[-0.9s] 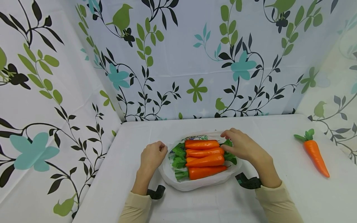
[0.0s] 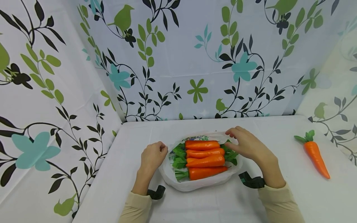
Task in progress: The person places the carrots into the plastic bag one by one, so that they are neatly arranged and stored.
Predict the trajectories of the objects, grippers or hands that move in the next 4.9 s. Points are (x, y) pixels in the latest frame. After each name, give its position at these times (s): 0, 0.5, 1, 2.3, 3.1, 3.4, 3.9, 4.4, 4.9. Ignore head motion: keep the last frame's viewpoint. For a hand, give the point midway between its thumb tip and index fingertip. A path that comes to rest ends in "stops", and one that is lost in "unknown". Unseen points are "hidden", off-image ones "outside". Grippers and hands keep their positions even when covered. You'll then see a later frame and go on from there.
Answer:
right hand: (223, 140) (230, 136) (243, 132) (285, 125) (304, 131) (309, 133) (313, 139) (308, 145) (309, 149)

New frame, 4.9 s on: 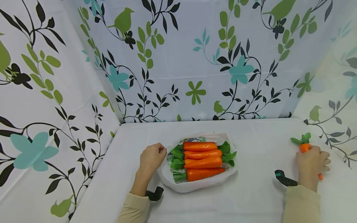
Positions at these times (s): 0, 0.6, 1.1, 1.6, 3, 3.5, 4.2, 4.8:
orange carrot with green leaves: (310, 156) (308, 155) (306, 154) (302, 149) (286, 132) (280, 128) (268, 124) (250, 123)
right hand: (304, 151) (306, 152) (304, 150) (297, 143) (283, 130) (277, 126) (265, 122) (247, 122)

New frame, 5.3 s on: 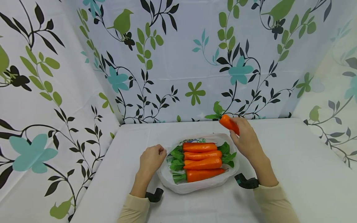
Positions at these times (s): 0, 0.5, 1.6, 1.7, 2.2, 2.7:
orange carrot with green leaves: (231, 125) (220, 129) (199, 144) (198, 145) (196, 149) (196, 149)
right hand: (228, 126) (216, 130) (196, 144) (195, 145) (194, 149) (194, 149)

